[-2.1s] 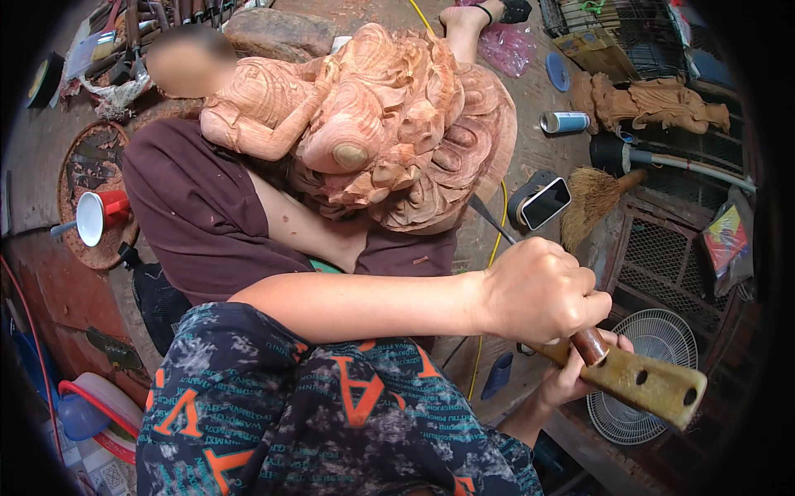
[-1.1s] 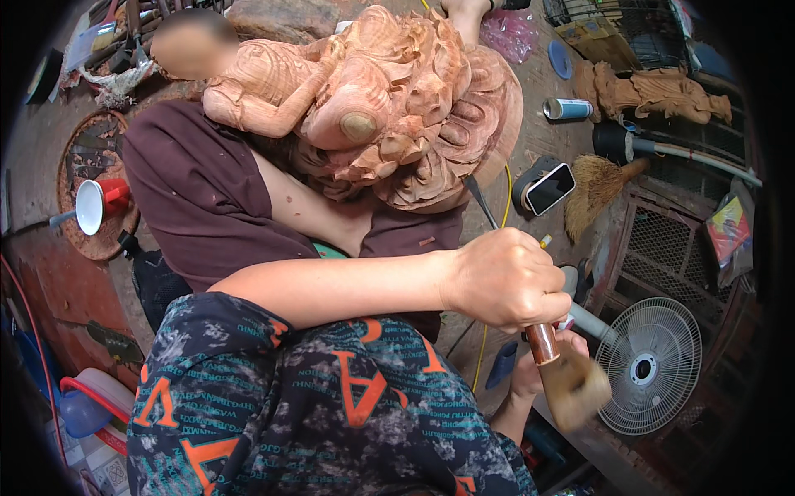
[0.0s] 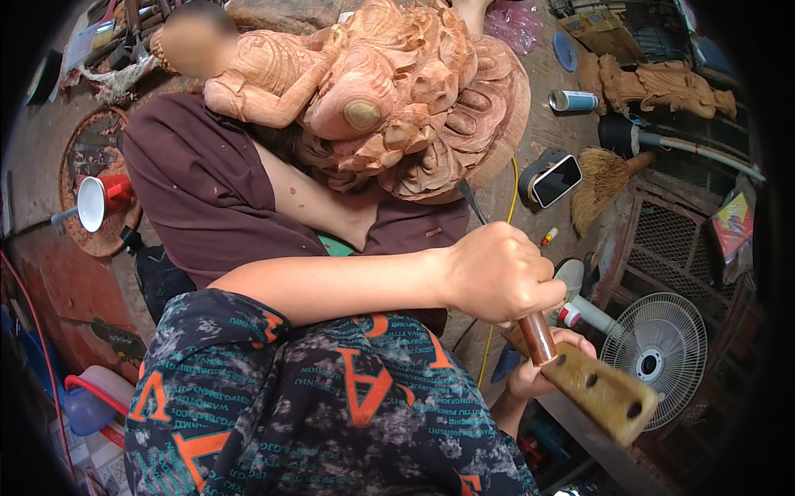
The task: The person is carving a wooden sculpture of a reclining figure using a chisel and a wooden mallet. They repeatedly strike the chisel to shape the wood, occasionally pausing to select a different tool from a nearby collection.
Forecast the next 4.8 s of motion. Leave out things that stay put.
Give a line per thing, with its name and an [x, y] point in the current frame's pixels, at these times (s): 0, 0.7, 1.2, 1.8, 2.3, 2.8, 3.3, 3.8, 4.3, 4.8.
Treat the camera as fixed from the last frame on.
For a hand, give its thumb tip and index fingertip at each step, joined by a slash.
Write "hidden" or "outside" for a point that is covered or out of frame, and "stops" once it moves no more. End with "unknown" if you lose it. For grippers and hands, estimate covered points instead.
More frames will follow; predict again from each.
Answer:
wooden mallet with holes: [589, 387] [529, 396] [567, 303] [464, 234] [468, 241] [471, 245] [467, 244] [534, 230] [625, 264] [661, 223]
chisel with reddish-brown handle: [507, 273] [490, 277] [486, 293] outside hidden hidden hidden hidden hidden hidden
gouge with dark brown handle: hidden hidden hidden hidden hidden hidden outside outside [584, 177] [582, 154]
left hand: [549, 309]/[523, 292] [518, 319]/[507, 298] [531, 331]/[518, 308] outside outside outside outside outside [638, 225]/[654, 189] [645, 182]/[639, 151]
right hand: [548, 335]/[581, 340] [531, 336]/[543, 344] [496, 312]/[517, 301] [431, 281]/[446, 252] [432, 281]/[447, 254] [432, 281]/[448, 256] [428, 279]/[449, 254] [490, 261]/[503, 235] [595, 261]/[612, 238] [619, 248]/[648, 223]

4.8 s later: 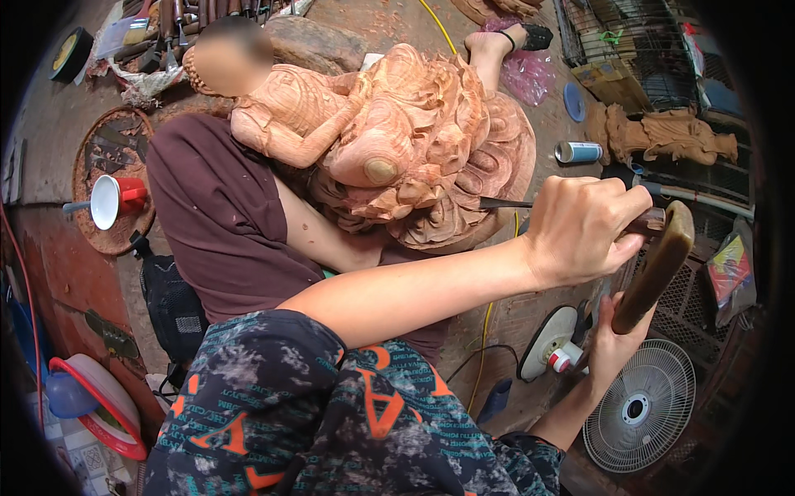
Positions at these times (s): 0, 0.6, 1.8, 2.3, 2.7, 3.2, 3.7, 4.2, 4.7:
wooden mallet with holes: [650, 275] [652, 309] [613, 359] [598, 375] [592, 351] [583, 390] [588, 397] [587, 392] [539, 357]
gouge with dark brown handle: [574, 212] [572, 219] [549, 256] [538, 264] [524, 265] [518, 272] [513, 266] [504, 270] [495, 265]
left hand: [633, 238]/[629, 209] [625, 245]/[631, 217] [581, 311]/[600, 289] [566, 320]/[587, 300] [552, 328]/[575, 307] [543, 330]/[568, 310] [536, 329]/[564, 306] [528, 329]/[550, 308] [522, 324]/[535, 306]
right hand: [606, 299]/[637, 276] [605, 311]/[637, 293] [589, 333]/[616, 328] [574, 348]/[594, 342] [553, 335]/[585, 332] [550, 338]/[581, 344] [547, 341]/[565, 336] [546, 347]/[569, 346] [517, 326]/[544, 323]

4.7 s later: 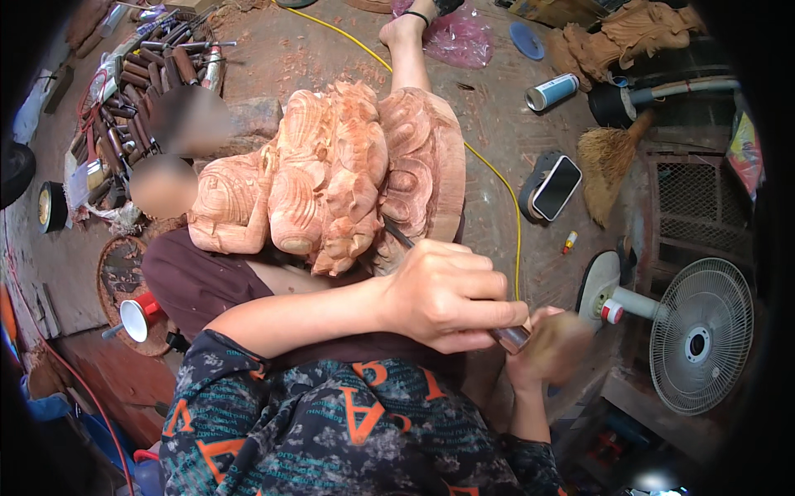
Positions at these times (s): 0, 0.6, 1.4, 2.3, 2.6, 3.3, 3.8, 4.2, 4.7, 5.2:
wooden mallet with holes: [556, 347] [569, 341] [635, 293] [661, 288] [652, 301] [644, 289] [680, 292] [675, 263] [670, 277] [650, 305]
gouge with dark brown handle: [455, 284] [445, 311] [502, 236] [522, 250] [522, 254] [537, 241] [538, 222] [534, 221] [527, 224] [512, 230]
left hand: [500, 339]/[514, 314] [489, 365]/[515, 352] [570, 259]/[580, 227] [594, 288]/[595, 247] [587, 297]/[589, 262] [615, 288]/[608, 249] [621, 250]/[613, 200] [616, 240]/[608, 197] [605, 249]/[602, 208] [583, 261]/[586, 222]
right hand: [527, 318]/[552, 311] [515, 320]/[544, 311] [577, 302]/[616, 280] [595, 299]/[639, 273] [591, 305]/[633, 276] [580, 300]/[609, 266] [636, 290]/[670, 248] [620, 284]/[651, 252] [609, 288]/[643, 256] [600, 299]/[636, 271]

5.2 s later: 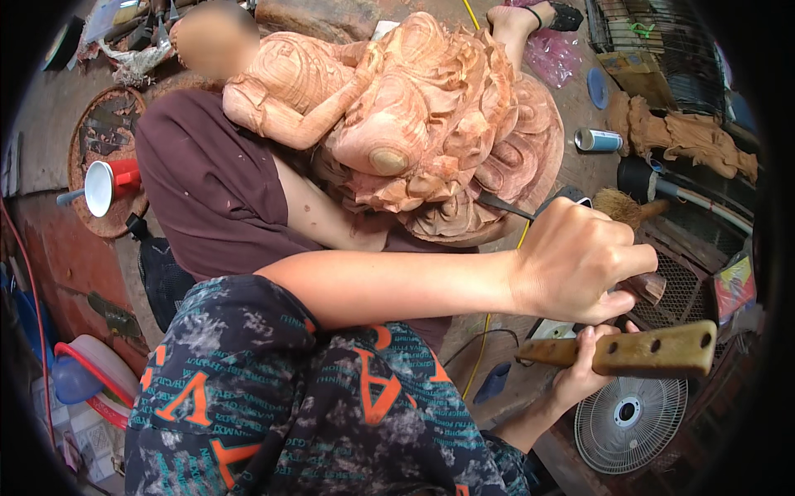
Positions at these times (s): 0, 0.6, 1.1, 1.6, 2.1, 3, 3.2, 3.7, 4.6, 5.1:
wooden mallet with holes: [627, 352] [637, 343] [618, 346] [619, 372] [605, 363] [583, 387] [615, 385] [611, 380] [600, 392] [596, 399]
gouge with dark brown handle: [571, 243] [572, 256] [559, 260] [562, 269] [544, 269] [529, 266] [539, 301] [556, 276] [538, 274] [523, 279]
left hand: [615, 293]/[635, 265] [613, 309]/[628, 281] [590, 315]/[606, 291] [599, 329]/[617, 299] [574, 335]/[600, 313] [553, 333]/[576, 309] [566, 377]/[596, 349] [584, 336]/[614, 313] [563, 344]/[588, 318] [544, 346]/[567, 327]
right hand: [591, 331]/[624, 321] [580, 325]/[617, 315] [569, 329]/[604, 322] [579, 337]/[618, 334] [558, 338]/[596, 335] [538, 345]/[576, 341] [549, 359]/[576, 341] [566, 346]/[605, 342] [562, 355]/[601, 353] [540, 344]/[577, 351]

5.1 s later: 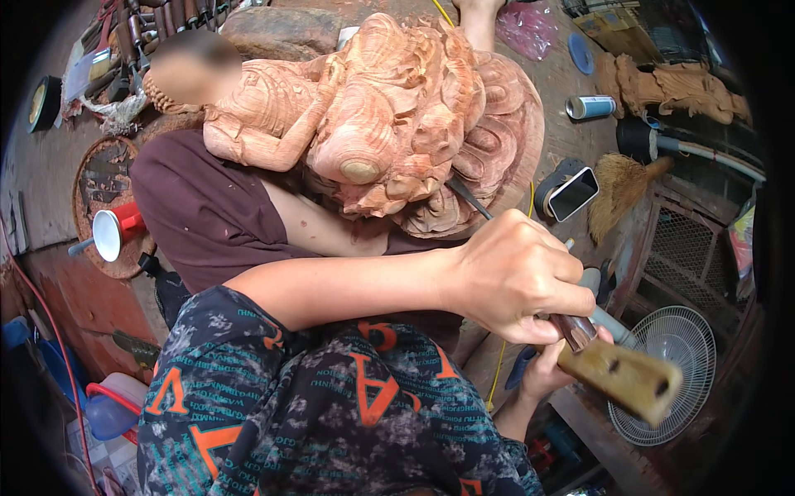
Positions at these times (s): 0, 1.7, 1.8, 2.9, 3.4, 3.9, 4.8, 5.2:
wooden mallet with holes: [617, 376] [671, 263] [671, 264] [677, 251] [679, 260] [649, 272] [583, 337] [558, 328]
gouge with dark brown handle: [522, 262] [590, 183] [590, 181] [589, 177] [585, 198] [567, 213] [540, 243] [517, 249]
left hand: [552, 329]/[574, 306] [654, 202]/[663, 166] [653, 196]/[661, 160] [651, 193]/[661, 154] [649, 225]/[655, 194] [622, 255]/[642, 226] [574, 301]/[589, 283] [564, 288]/[573, 272]
right hand: [554, 324]/[593, 327] [647, 253]/[671, 222] [645, 251]/[671, 219] [634, 263]/[671, 234] [630, 274]/[666, 252] [597, 286]/[633, 263] [535, 326]/[567, 309] [497, 329]/[525, 312]

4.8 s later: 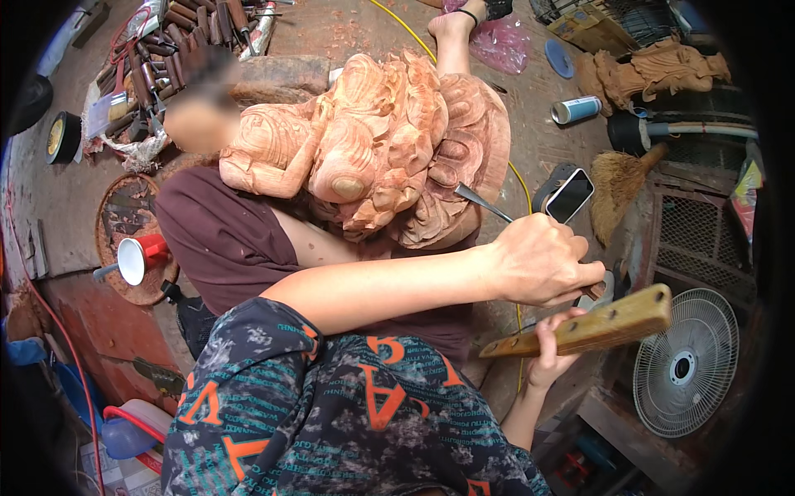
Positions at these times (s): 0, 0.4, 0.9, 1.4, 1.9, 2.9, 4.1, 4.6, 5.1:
wooden mallet with holes: [590, 330] [566, 327] [509, 339] [452, 323] [430, 298] [431, 293] [433, 295] [428, 299] [591, 220]
gouge with dark brown handle: [529, 241] [509, 251] [503, 241] [507, 149] [187, 66] hidden hidden hidden hidden
wide chisel with brown handle: hidden hidden hidden hidden hidden hidden [167, 53] outside [570, 286]
left hand: [571, 292]/[582, 271] [560, 281]/[566, 264] [564, 273]/[577, 242] [541, 174]/[538, 118] [189, 46]/[187, 34] [153, 74]/[158, 72] [180, 55]/[174, 48] outside [599, 318]/[633, 294]
right hand: [541, 326]/[572, 306] [505, 335]/[531, 316] [457, 346]/[477, 327] [435, 343]/[453, 315] [432, 327]/[443, 300] [433, 315]/[448, 298] [436, 314]/[449, 297] [431, 329]/[443, 302] [506, 325]/[535, 289]

